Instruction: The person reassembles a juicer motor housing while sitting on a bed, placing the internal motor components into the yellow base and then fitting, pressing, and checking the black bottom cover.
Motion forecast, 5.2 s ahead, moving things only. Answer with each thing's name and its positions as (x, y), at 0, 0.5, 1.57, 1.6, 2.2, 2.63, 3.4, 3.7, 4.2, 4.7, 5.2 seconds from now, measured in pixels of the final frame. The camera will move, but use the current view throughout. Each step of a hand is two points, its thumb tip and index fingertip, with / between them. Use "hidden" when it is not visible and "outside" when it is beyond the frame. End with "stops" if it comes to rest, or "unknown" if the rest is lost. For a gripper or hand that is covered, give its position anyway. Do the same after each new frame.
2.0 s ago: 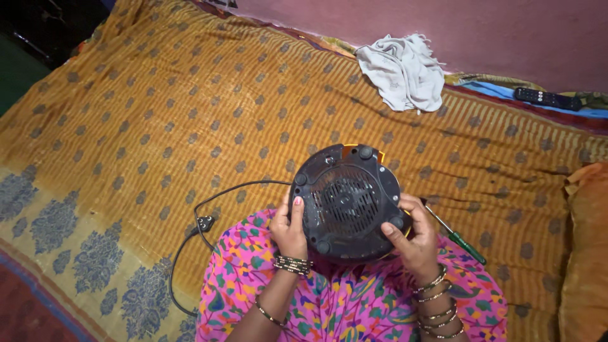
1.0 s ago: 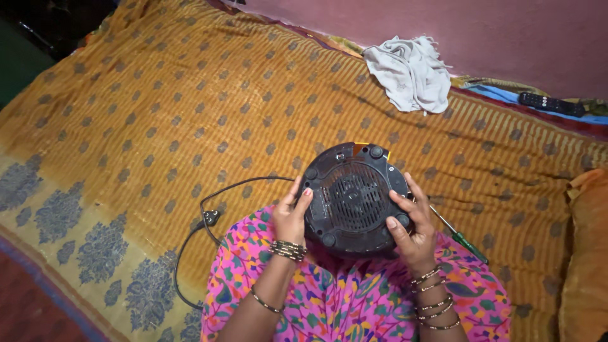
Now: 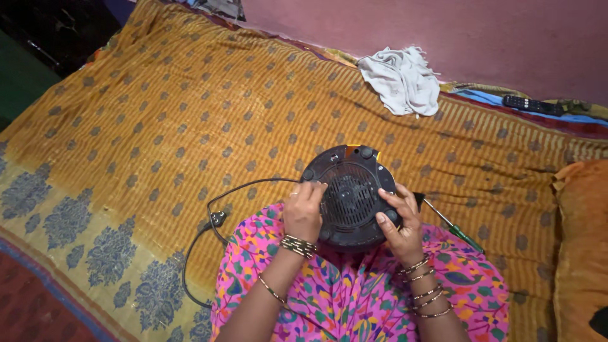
black switch panel with yellow knob: (417, 200) (417, 200) (419, 175) (419, 174) (412, 163) (401, 165) (399, 159) (400, 159) (396, 168) stops
left hand: (317, 198)/(326, 184) (367, 233)/(354, 185) (362, 236)/(349, 189) (362, 236)/(349, 189) (360, 236)/(348, 188) (360, 237)/(349, 187) (360, 238)/(348, 190) (360, 239)/(347, 192) (353, 244)/(341, 197) stops
right hand: (377, 216)/(382, 194) (422, 210)/(438, 186) (419, 200)/(426, 182) (418, 200)/(425, 180) (398, 202)/(409, 168) (385, 208)/(387, 176) (387, 200)/(382, 175) (386, 200)/(379, 176) (382, 207)/(375, 182) stops

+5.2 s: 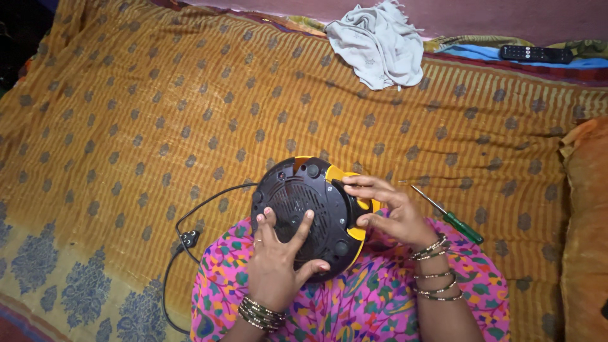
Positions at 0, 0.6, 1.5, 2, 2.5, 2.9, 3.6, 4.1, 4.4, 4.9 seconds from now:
right hand: (357, 224)/(348, 193) (363, 222)/(355, 187) (361, 221)/(354, 186) (359, 222)/(352, 188) (356, 221)/(348, 188) (353, 220)/(347, 187) (353, 223)/(350, 186) (354, 224)/(351, 185) (354, 223)/(351, 184) (361, 212)/(355, 190)

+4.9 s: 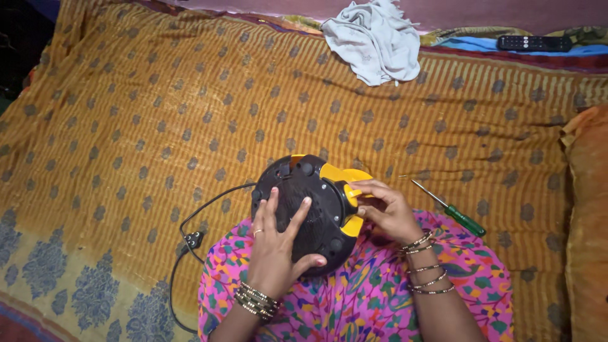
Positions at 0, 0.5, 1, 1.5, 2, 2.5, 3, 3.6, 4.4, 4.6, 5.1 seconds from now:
yellow juicer motor housing with black bottom cover: (310, 216) (309, 219) (306, 220) (308, 219) (300, 221) (299, 227) stops
black switch panel with yellow knob: (349, 198) (340, 206) (340, 207) (340, 207) (343, 209) (344, 214) (345, 214) (339, 211) (335, 210) (335, 212) (341, 210)
left hand: (327, 260)/(307, 199) (315, 272)/(297, 209) (314, 272)/(298, 210) (318, 271)/(300, 208) (321, 269)/(303, 206) (317, 273)/(310, 174) (313, 205)/(315, 170) (320, 173)/(306, 155) (314, 176)/(310, 164) (315, 176)/(311, 167) (318, 176)/(317, 160)
right hand: (357, 210)/(351, 189) (352, 217)/(345, 197) (352, 219)/(349, 201) (337, 266)/(335, 192) (320, 258)/(338, 192) (323, 252)/(341, 195) (324, 251)/(342, 194) (319, 254)/(338, 195) (317, 256)/(334, 198) (317, 256)/(334, 199) (323, 251)/(339, 194)

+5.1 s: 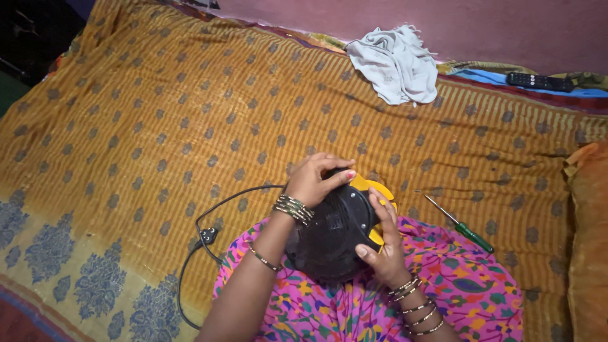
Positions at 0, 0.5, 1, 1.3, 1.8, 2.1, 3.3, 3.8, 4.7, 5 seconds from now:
yellow juicer motor housing with black bottom cover: (333, 223) (333, 223) (333, 223) (333, 219) (332, 218) (335, 218) (337, 229) (339, 212) (331, 217) (329, 217)
left hand: (352, 176)/(350, 161) (350, 171)/(353, 163) (351, 173)/(355, 161) (342, 187)/(332, 156) (346, 199)/(321, 163) (339, 226)/(318, 185) (314, 235)/(290, 215) (304, 218)/(298, 201) (323, 230)/(320, 198) (350, 246)/(334, 199)
right hand: (356, 247)/(371, 195) (357, 247)/(372, 196) (360, 245)/(375, 195) (360, 244)/(375, 194) (367, 245)/(382, 194) (368, 244)/(382, 194) (387, 254)/(398, 204) (386, 230)/(394, 190) (377, 236)/(389, 193) (375, 237)/(388, 193)

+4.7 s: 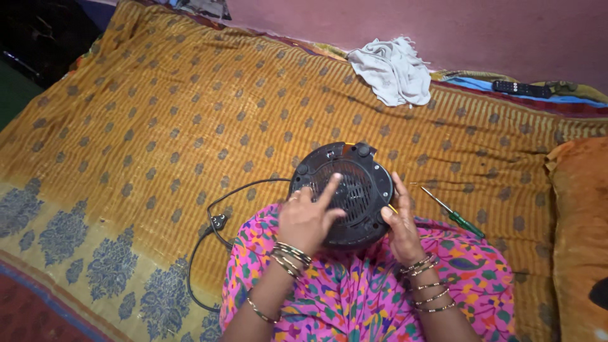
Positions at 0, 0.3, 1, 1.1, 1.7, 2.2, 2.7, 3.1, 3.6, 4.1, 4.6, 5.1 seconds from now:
yellow juicer motor housing with black bottom cover: (342, 195) (339, 196) (336, 196) (337, 196) (333, 200) (331, 200) (332, 201) (332, 201) (330, 203) (328, 207) stops
left hand: (334, 206)/(333, 176) (359, 221)/(345, 179) (352, 230)/(356, 153) (352, 229)/(359, 154) (343, 232)/(367, 149) (349, 211)/(365, 149) (354, 197)/(361, 154) (357, 158)/(352, 148) (353, 159)/(352, 151) (350, 166)/(348, 152) (350, 172)/(347, 150) (350, 175)/(346, 159)
right hand: (384, 210)/(393, 175) (382, 212)/(392, 175) (378, 216)/(389, 178) (378, 216)/(389, 178) (374, 219)/(385, 181) (371, 220)/(381, 181) (370, 223)/(382, 183) (368, 222)/(379, 183) (364, 226)/(377, 185) (362, 231)/(374, 190) (364, 235)/(375, 194) (366, 235)/(378, 193)

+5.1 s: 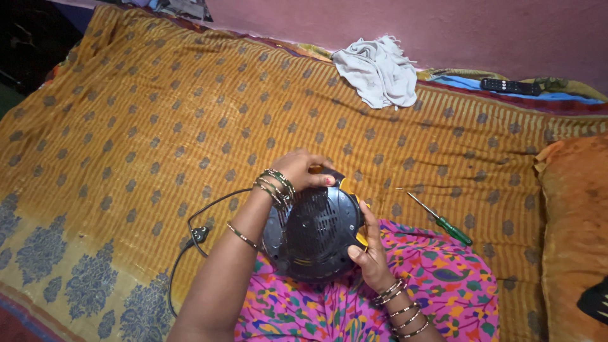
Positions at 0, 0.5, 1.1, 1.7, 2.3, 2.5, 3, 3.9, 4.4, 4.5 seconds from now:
yellow juicer motor housing with black bottom cover: (313, 223) (319, 232) (333, 234) (333, 235) (329, 234) (326, 232) (320, 231) (320, 237) (316, 238) (315, 236)
left hand: (333, 186)/(330, 168) (341, 194)/(318, 160) (368, 217)/(333, 173) (368, 219)/(338, 178) (359, 214)/(336, 174) (356, 211)/(332, 171) (335, 189)/(338, 177) (334, 182)/(334, 178) stops
right hand: (350, 248)/(362, 203) (356, 261)/(376, 211) (377, 287)/(405, 241) (377, 288)/(407, 246) (374, 288)/(404, 248) (371, 286)/(400, 242) (366, 258)/(384, 221) (357, 248)/(363, 211) stops

